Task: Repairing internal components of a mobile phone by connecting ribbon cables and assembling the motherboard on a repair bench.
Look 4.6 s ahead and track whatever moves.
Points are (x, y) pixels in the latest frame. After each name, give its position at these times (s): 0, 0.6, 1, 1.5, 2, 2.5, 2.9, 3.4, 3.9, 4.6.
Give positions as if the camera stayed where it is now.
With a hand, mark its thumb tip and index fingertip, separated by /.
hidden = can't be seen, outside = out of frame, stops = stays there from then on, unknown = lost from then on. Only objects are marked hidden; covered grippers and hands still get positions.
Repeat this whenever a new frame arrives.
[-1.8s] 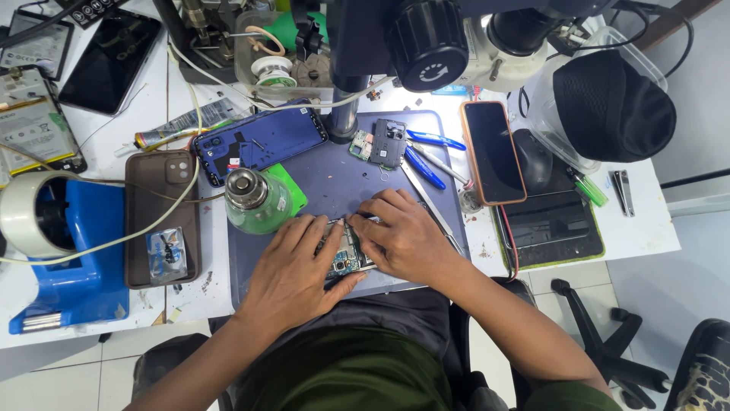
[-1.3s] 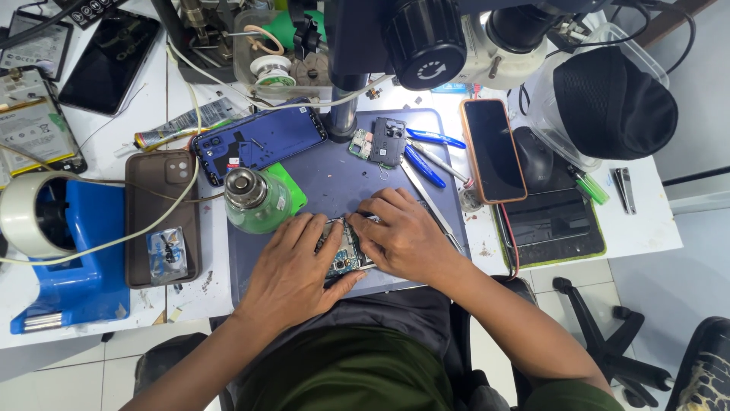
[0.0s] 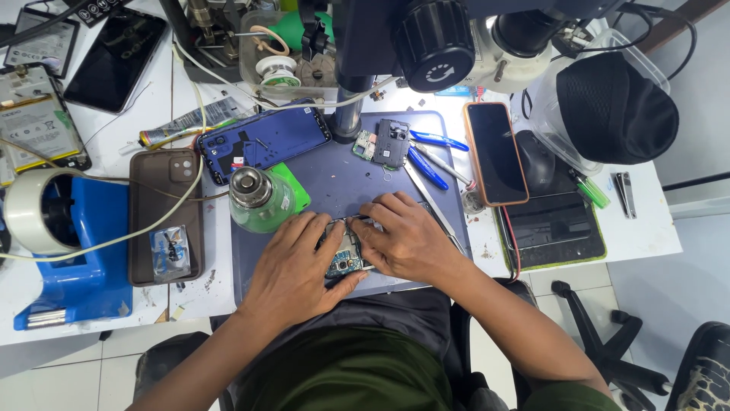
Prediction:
opened smartphone with exposed motherboard and battery: (351, 249) (351, 249) (351, 249) (351, 249) (350, 251) (350, 250) (350, 251) (351, 251) (376, 244) (350, 231)
left hand: (361, 272)/(343, 226) (362, 271)/(343, 226) (361, 270)/(342, 225) (361, 270)/(341, 227) (360, 272)/(342, 225) (360, 272)/(342, 226) (361, 271)/(341, 226) (363, 269)/(342, 226) (359, 271)/(359, 219) (356, 230)/(341, 194)
right hand: (366, 232)/(353, 226) (363, 231)/(349, 222) (364, 232)/(350, 224) (363, 232)/(347, 225) (366, 234)/(349, 225) (363, 231)/(346, 221) (365, 233)/(348, 225) (365, 236)/(350, 227) (372, 236)/(367, 217) (382, 201)/(367, 193)

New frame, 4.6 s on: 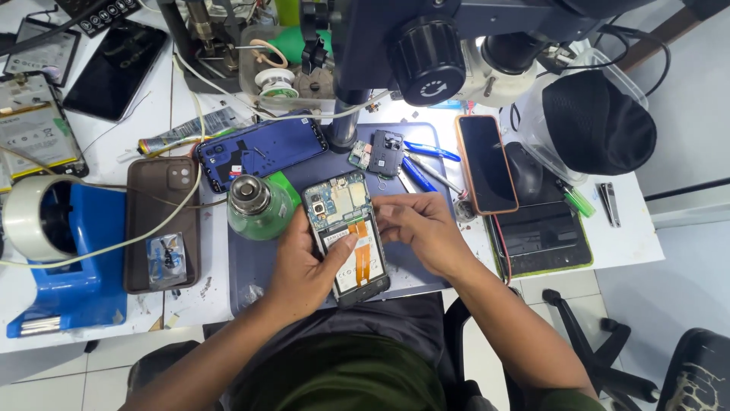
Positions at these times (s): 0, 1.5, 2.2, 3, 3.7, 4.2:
left hand: (353, 236)/(339, 201) (347, 236)/(341, 217) (348, 241)/(341, 216) (348, 240)/(342, 225) (350, 242)/(341, 231) (352, 247)/(342, 234)
right hand: (378, 208)/(364, 201) (373, 216)/(362, 213) (371, 216)/(361, 217) (374, 223)/(365, 214) (371, 219)/(361, 218) (371, 221)/(360, 218)

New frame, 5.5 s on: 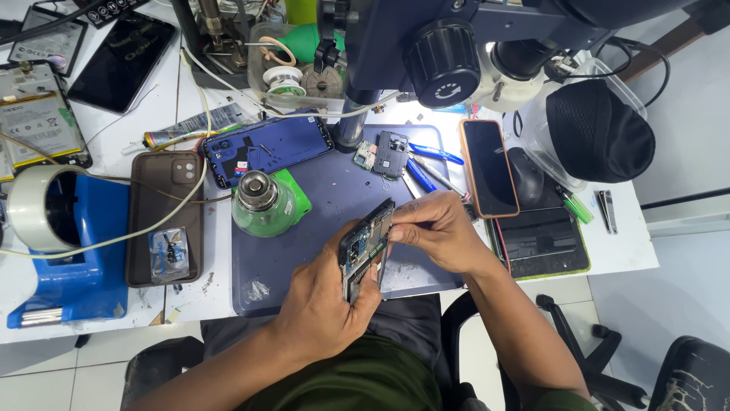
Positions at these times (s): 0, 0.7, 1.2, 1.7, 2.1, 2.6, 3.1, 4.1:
opened smartphone with exposed motherboard and battery: (365, 251) (362, 253) (368, 256) (369, 258) (355, 265) stops
left hand: (372, 269)/(359, 226) (370, 272)/(363, 234) (372, 278)/(364, 230) (376, 278)/(365, 229) (365, 257)/(362, 221) stops
right hand: (389, 236)/(377, 227) (392, 237)/(380, 230) (393, 245)/(381, 235) (397, 248)/(386, 235) (388, 237)/(395, 223) (387, 238)/(387, 227) (389, 239)/(389, 228) (407, 219)/(402, 191)

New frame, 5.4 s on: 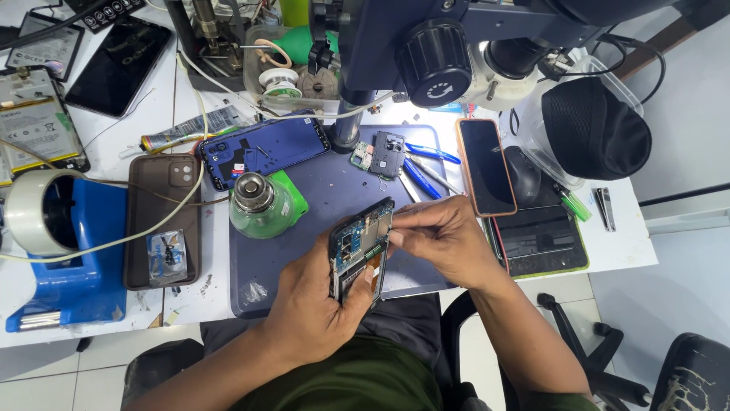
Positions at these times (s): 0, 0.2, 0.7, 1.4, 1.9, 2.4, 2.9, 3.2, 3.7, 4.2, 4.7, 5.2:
opened smartphone with exposed motherboard and battery: (360, 253) (363, 253) (358, 253) (352, 244) (365, 254) (369, 239) (366, 235) (371, 232) stops
long metal tweezers: (411, 190) (411, 190) (411, 190) (411, 190) (411, 190) (420, 206) (447, 214) (423, 194) (408, 161) (386, 171) stops
left hand: (366, 270)/(365, 227) (367, 271)/(367, 226) (364, 270)/(359, 238) (357, 240)/(338, 206) (347, 276)/(308, 202) (340, 279)/(316, 209) (357, 255)/(344, 224) (378, 247)/(383, 244) (355, 237)/(339, 227) (352, 240)/(338, 216) stops
right hand: (388, 236)/(383, 223) (391, 237)/(387, 223) (388, 234)/(383, 221) (369, 262)/(364, 212) (384, 290)/(371, 218) (426, 210)/(435, 194) (458, 224)/(452, 223) (422, 206)/(417, 199) (374, 202)/(377, 187) (363, 208)/(367, 195) stops

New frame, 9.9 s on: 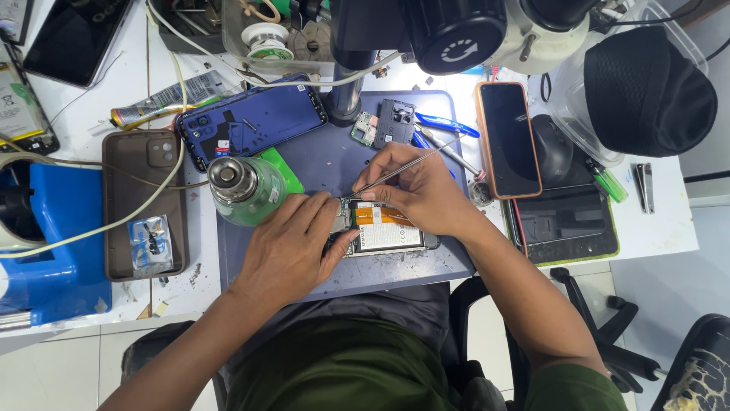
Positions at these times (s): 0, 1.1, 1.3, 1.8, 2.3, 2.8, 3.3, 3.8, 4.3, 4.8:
opened smartphone with exposed motherboard and battery: (376, 227) (376, 228) (377, 227) (377, 227) (377, 228) (376, 229) (378, 230) (373, 229) (369, 226) (346, 233)
long metal tweezers: (403, 168) (402, 168) (402, 168) (402, 168) (409, 158) (408, 160) (418, 150) (412, 151) (384, 183) (384, 183)
left hand: (354, 229)/(339, 204) (354, 227)/(342, 206) (353, 229)/(341, 208) (354, 230)/(341, 208) (353, 229)/(339, 208) (354, 228)/(340, 208) (354, 230)/(341, 210) (366, 260)/(340, 202) (354, 257)/(338, 199) (353, 262)/(335, 198)
right hand: (360, 193)/(369, 184) (361, 193)/(367, 186) (361, 194)/(369, 185) (361, 194)/(367, 184) (364, 189)/(370, 177) (362, 191)/(370, 179) (366, 187)/(374, 173) (441, 178)/(443, 165) (429, 224)/(397, 200) (380, 212)/(345, 208)

